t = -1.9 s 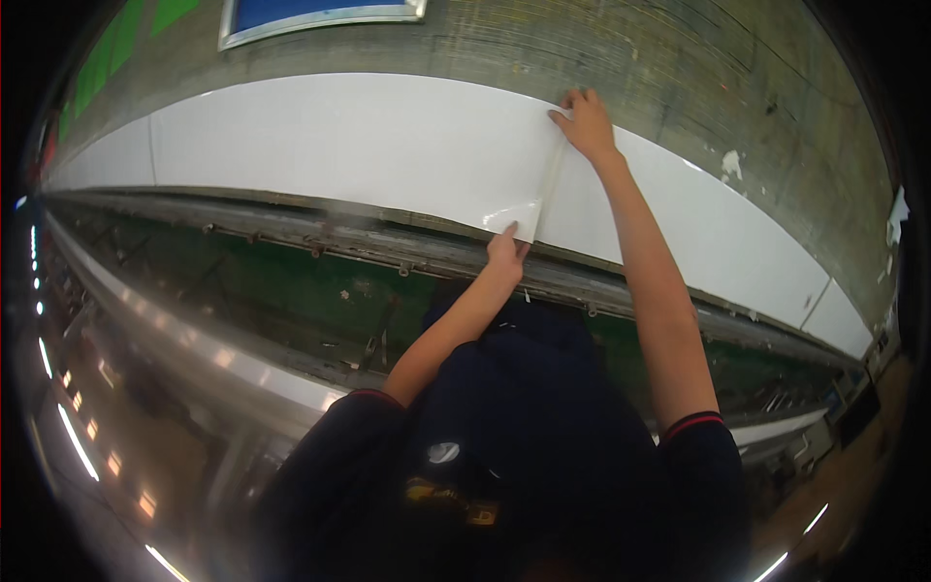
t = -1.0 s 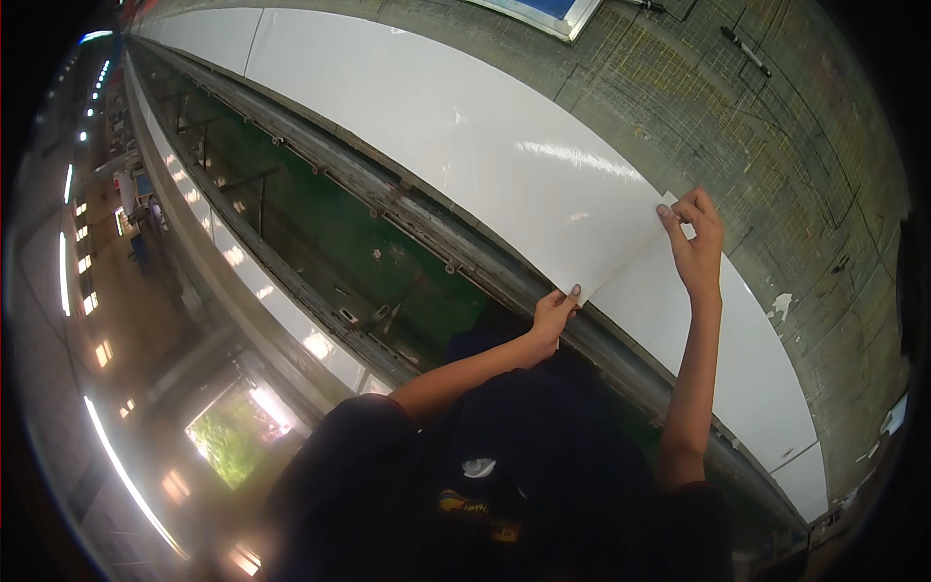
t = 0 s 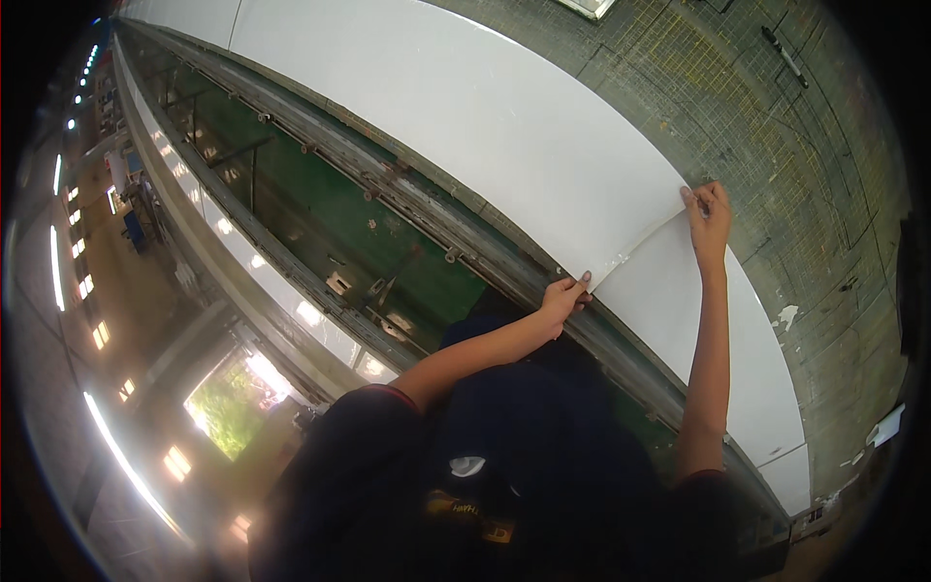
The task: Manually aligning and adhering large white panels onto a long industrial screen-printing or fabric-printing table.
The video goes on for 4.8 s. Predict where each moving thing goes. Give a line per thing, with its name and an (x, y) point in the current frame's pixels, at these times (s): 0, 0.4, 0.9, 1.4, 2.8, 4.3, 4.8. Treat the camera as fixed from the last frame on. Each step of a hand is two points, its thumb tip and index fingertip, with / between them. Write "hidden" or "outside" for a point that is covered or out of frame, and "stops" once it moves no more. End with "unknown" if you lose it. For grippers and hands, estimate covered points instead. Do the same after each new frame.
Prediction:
long glossy white panel: (436, 95) (431, 104) (449, 124) (441, 116) (469, 139) stops
long glossy white panel: (745, 356) (745, 356) (745, 356) (745, 356) (745, 356) (714, 332) (702, 315)
left hand: (590, 273)/(590, 286) (588, 270)/(587, 286) (589, 267)/(586, 288) (591, 269)/(578, 291) (598, 235)/(597, 239) (612, 309)/(607, 308) (605, 289)/(602, 292)
right hand: (685, 189)/(693, 200) (679, 187)/(688, 193) (678, 182)/(685, 183) (675, 178)/(690, 189) (632, 393)/(632, 401) (730, 244)/(733, 236) (717, 229)/(726, 221)

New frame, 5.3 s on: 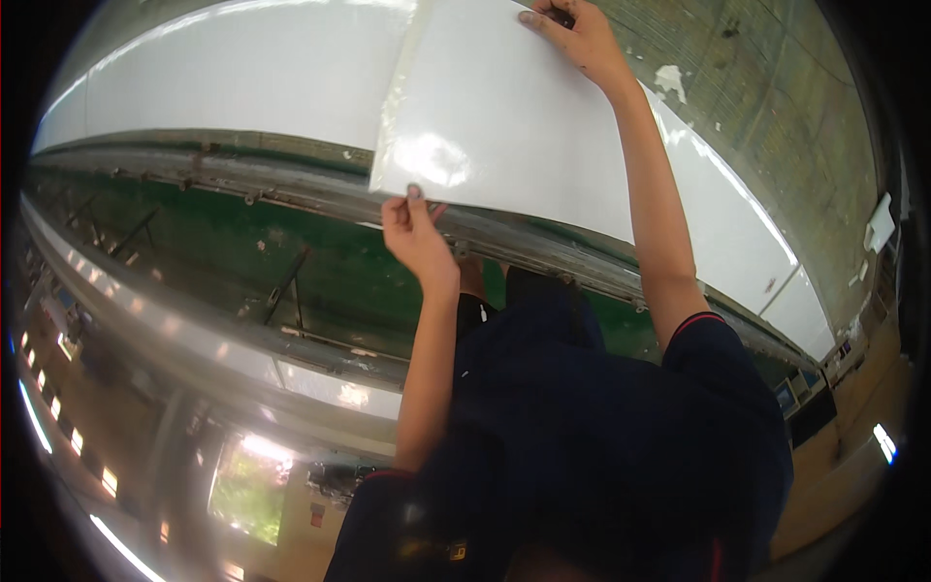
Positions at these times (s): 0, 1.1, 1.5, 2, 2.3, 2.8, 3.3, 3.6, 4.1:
long glossy white panel: (611, 160) (601, 160) (596, 151) (594, 153) (661, 162) stops
left hand: (412, 192)/(415, 198) (409, 171)/(411, 170) (420, 163)/(409, 166) (503, 170)/(489, 134) (522, 184)/(513, 144) (514, 177)/(504, 137) (512, 165)/(500, 130) (531, 227)/(527, 203) (663, 281)/(668, 273)
right hand: (529, 18)/(540, 22) (505, 18)/(518, 18) (505, 18)/(518, 15) (500, 21)/(516, 15) (482, 39)/(489, 6) (701, 220)/(719, 220) (562, 354)/(561, 349) (535, 360)/(531, 356) (640, 362)/(637, 358)

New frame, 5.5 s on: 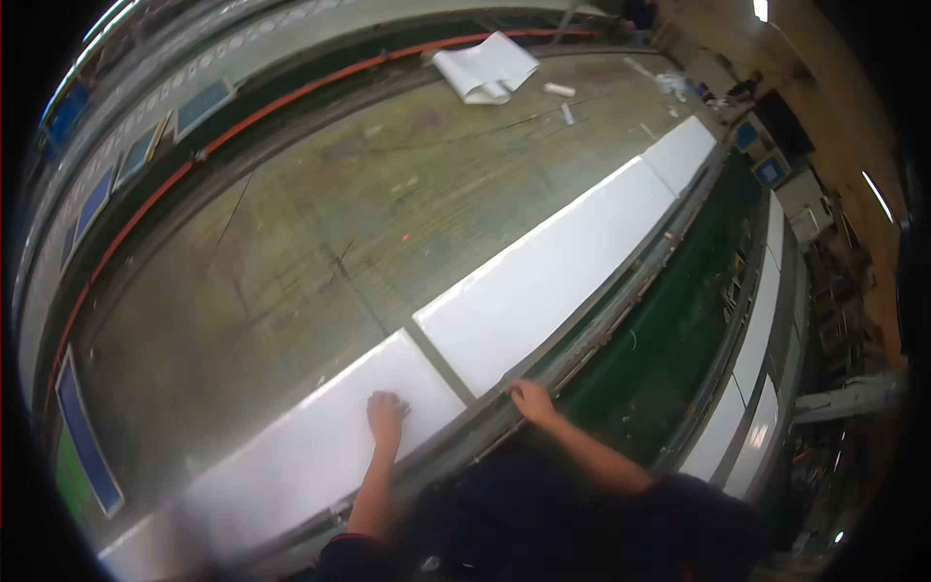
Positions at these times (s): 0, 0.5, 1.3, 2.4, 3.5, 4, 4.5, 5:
long glossy white panel: (284, 473) (294, 480) (279, 484) (286, 476) (290, 445) (302, 502) stops
small printed card: (397, 407) (457, 436) (463, 416) (464, 431) hidden hidden (480, 428) (535, 433)
left hand: (404, 407)/(396, 403) (453, 431)/(438, 432) (460, 417)/(457, 413) (456, 419)/(466, 416) (461, 410)/(469, 416) (461, 422)/(460, 422) (478, 423)/(469, 412) (525, 423)/(517, 411)
right hand: (515, 401)/(513, 399) (397, 329)/(394, 326) (392, 358)/(398, 350) (376, 333)/(388, 323) (401, 333)/(407, 324) (434, 390)/(437, 384) (488, 409)/(491, 407) (535, 407)/(536, 406)

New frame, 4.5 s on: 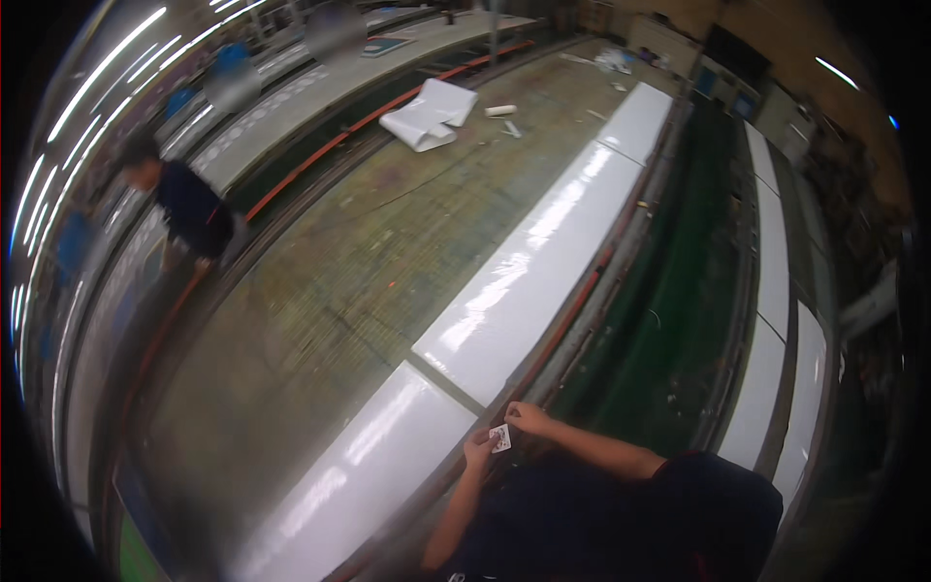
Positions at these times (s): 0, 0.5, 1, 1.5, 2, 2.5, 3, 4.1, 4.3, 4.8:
long glossy white panel: (538, 262) (538, 262) (538, 262) (538, 262) (538, 262) (538, 262) (538, 262) (538, 262) (538, 262) (539, 295)
small printed card: (500, 438) (548, 431) (624, 414) (671, 429) (682, 388) hidden hidden hidden hidden hidden
left hand: (501, 434)/(492, 426) (545, 426)/(538, 416) (620, 406)/(624, 405) (674, 427)/(674, 429) (672, 385)/(674, 390) (683, 304)/(680, 297) (636, 178)/(623, 174) (574, 304)/(578, 320) (569, 306)/(569, 325) (546, 324)/(551, 345)
right hand: (505, 419)/(510, 417) (547, 406)/(549, 406) (628, 385)/(625, 390) (688, 406)/(685, 405) (709, 373)/(704, 369) (658, 536)/(651, 535) (868, 155)/(873, 152) (624, 190)/(623, 192) (580, 204)/(577, 206) (509, 251)/(495, 248)

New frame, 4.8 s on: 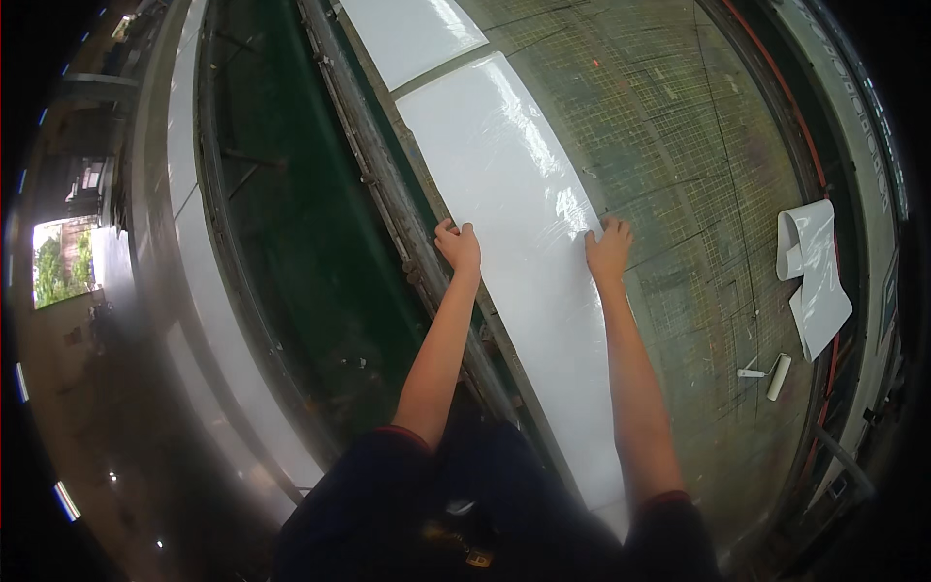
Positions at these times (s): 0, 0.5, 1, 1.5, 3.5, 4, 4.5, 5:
long glossy white panel: (535, 269) (567, 305) (567, 305) (567, 305) (567, 305) hidden hidden hidden
left hand: (470, 225)/(446, 221) (544, 295)/(543, 257) (539, 281)/(537, 241) (522, 296)/(528, 263) (290, 335)/(296, 333) (277, 178)/(284, 179) (241, 98)/(246, 101) (236, 38)/(239, 40)
right hand: (594, 234)/(608, 220) (596, 421)/(618, 416) (512, 496)/(512, 495) (517, 487)/(514, 482) unknown

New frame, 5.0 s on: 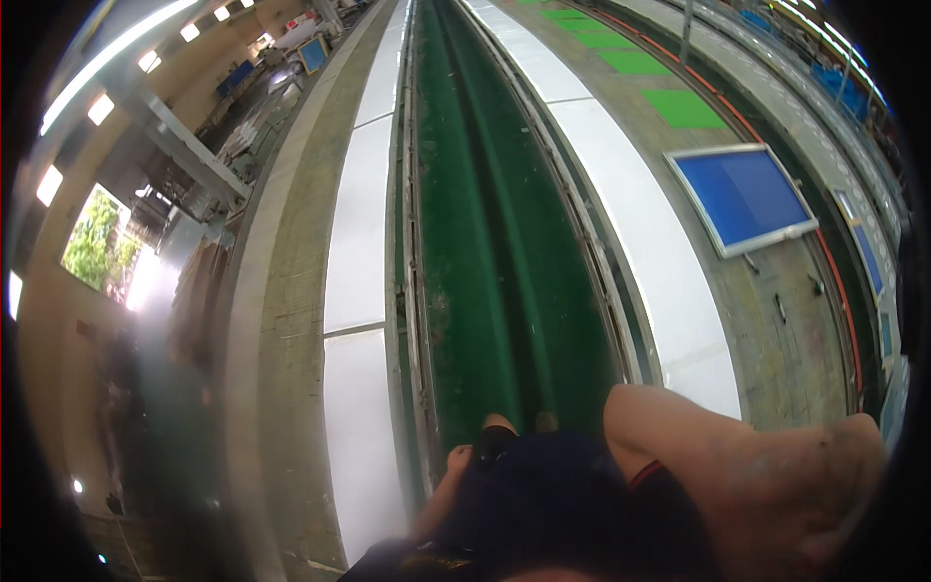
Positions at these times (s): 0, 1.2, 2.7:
left hand: (474, 445)/(476, 445) (442, 184)/(440, 191) (431, 66)/(433, 69)

